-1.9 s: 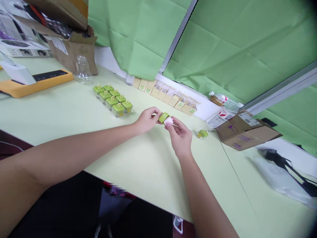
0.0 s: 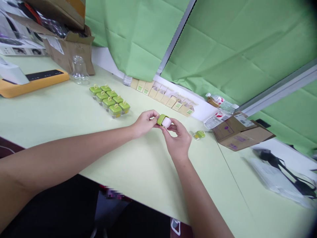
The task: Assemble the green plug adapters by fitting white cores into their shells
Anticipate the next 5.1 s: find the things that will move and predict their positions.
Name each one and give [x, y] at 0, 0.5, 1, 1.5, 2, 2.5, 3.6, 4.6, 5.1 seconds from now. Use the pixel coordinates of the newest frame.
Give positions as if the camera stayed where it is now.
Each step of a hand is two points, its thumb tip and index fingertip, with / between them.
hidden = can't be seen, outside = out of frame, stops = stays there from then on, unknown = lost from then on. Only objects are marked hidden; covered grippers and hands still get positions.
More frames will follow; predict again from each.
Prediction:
left hand: [164, 116]/[160, 120] [165, 118]/[159, 120] [165, 116]/[161, 118] [164, 116]/[160, 118] [163, 120]/[160, 121] [161, 120]/[160, 121] stops
right hand: [165, 127]/[169, 119] [164, 127]/[168, 120] [160, 128]/[169, 116] [167, 125]/[166, 122] [166, 128]/[162, 124] stops

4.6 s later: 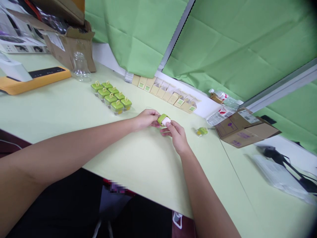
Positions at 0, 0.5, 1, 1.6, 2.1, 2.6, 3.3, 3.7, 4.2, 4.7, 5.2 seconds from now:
green adapter shell: [162, 119] [162, 119] [162, 118] [162, 116] [162, 116] [163, 117] [162, 114] [162, 115] [162, 117] [162, 116] [164, 129]
left hand: [163, 118]/[161, 119] [163, 118]/[161, 119] [163, 118]/[162, 118] [163, 117]/[163, 116] [162, 117]/[162, 116] [164, 117]/[162, 117] [165, 117]/[164, 116] [165, 118]/[164, 116] [164, 119]/[162, 118] [165, 116]/[163, 117] [166, 122]/[165, 124]
right hand: [167, 122]/[163, 122] [167, 122]/[163, 122] [168, 122]/[163, 122] [167, 122]/[165, 123] [169, 121]/[165, 122] [169, 122]/[165, 123] [170, 121]/[165, 124] [169, 121]/[165, 125] [169, 121]/[165, 123] [173, 122]/[170, 120] [164, 124]/[164, 123]

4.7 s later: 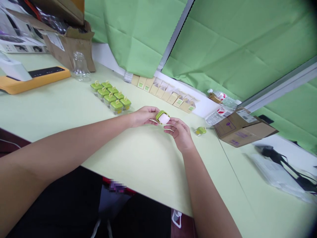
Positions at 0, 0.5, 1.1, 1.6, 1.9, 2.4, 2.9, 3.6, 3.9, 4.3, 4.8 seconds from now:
green adapter shell: [160, 116] [163, 128] [166, 123] [163, 123] [160, 125] [160, 127] [158, 126] [159, 127] stops
clear plastic cover: hidden hidden [153, 118] [159, 128] [159, 130] [159, 132] [159, 132] [159, 132] [159, 133] [160, 132] hidden
left hand: [164, 115]/[162, 116] [165, 121]/[164, 124] [155, 123]/[158, 115] [161, 137]/[159, 127] [161, 137]/[162, 126] [161, 138]/[162, 128] [164, 134]/[163, 127] [163, 131]/[160, 131] [164, 133]/[157, 130] [161, 134]/[157, 128] [162, 131]/[158, 127]
right hand: [172, 121]/[169, 120] [163, 123]/[163, 123] [168, 120]/[168, 120] [167, 120]/[166, 119] [163, 122]/[161, 122] [163, 122]/[161, 122] [160, 125]/[160, 125] [162, 126]/[161, 124] stops

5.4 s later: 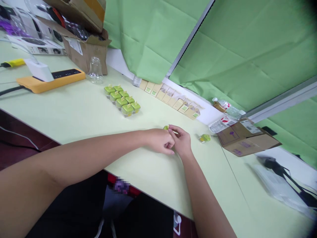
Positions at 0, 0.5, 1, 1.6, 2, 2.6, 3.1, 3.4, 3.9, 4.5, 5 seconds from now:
green adapter shell: [166, 128] [166, 128] [166, 128] [162, 128] [142, 116] [141, 112] stops
clear plastic cover: hidden hidden hidden [160, 132] [141, 120] [140, 117] stops
green adapter shell: [206, 138] [206, 138] [206, 138] [206, 138] [206, 138] [206, 138] [204, 138] [165, 129] [184, 131] [184, 133] [176, 133]
clear plastic cover: [202, 139] [202, 139] [202, 139] [202, 139] [202, 139] [202, 139] [199, 139] [162, 130] [162, 125] [159, 118] [156, 119]
left hand: [172, 153]/[165, 149] [171, 153]/[164, 150] [172, 154]/[164, 151] [175, 167]/[166, 163] unknown
right hand: [168, 130]/[168, 127] [169, 129]/[168, 129] [168, 130]/[168, 129] [164, 126]/[164, 127] [145, 113]/[145, 115] [151, 107]/[151, 109] [201, 137]/[199, 134] [171, 130]/[166, 126] [186, 132]/[187, 129] [186, 132]/[185, 132] [170, 132]/[170, 131]

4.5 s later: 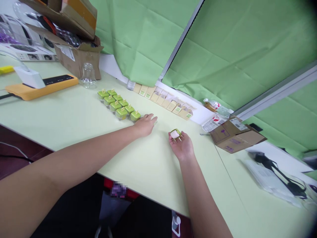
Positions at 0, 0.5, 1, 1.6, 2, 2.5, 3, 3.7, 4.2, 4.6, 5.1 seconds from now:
green adapter shell: [177, 134] [169, 134] [166, 133] [168, 130] [168, 131] [168, 133] [167, 133] [165, 131] [164, 127] stops
white adapter core: [174, 135] [172, 135] [169, 136] [168, 135] [168, 135] [167, 138] [168, 139] [170, 138] [174, 133] [174, 132] [168, 134]
left hand: [153, 125]/[157, 119] [165, 139]/[174, 135] [166, 137]/[170, 132] [167, 136]/[169, 130] [168, 136]/[174, 129] [167, 139]/[174, 132] [167, 142]/[174, 132] [168, 140]/[168, 130] [167, 135]/[164, 124] stops
right hand: [180, 132]/[179, 132] [164, 133]/[164, 132] [169, 129]/[167, 128] [168, 129]/[167, 127] [167, 131]/[167, 128] [167, 134]/[165, 131] [165, 135]/[163, 132] [168, 133]/[165, 131] [175, 130]/[173, 127] [169, 133]/[174, 125] [166, 136]/[166, 129]

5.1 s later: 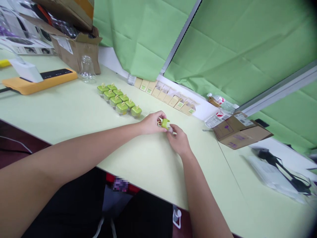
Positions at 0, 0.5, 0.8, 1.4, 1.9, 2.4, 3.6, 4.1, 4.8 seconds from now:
green adapter shell: [165, 123] [165, 122] [167, 123] [174, 126] [174, 127] [171, 127] [165, 122] [167, 127] [165, 126]
left hand: [166, 131]/[166, 121] [168, 130]/[166, 120] [169, 132]/[169, 121] [171, 125]/[171, 123] [171, 126]/[172, 122] [172, 134]/[178, 126] [168, 131]/[171, 120] [169, 135]/[173, 126] [168, 132]/[170, 123]
right hand: [168, 132]/[168, 125] [166, 131]/[166, 125] [172, 126]/[169, 124] [173, 125]/[173, 124] [172, 126]/[172, 126] [171, 128]/[170, 128] [180, 131]/[182, 131] [143, 201]/[145, 208] [183, 136]/[190, 137]

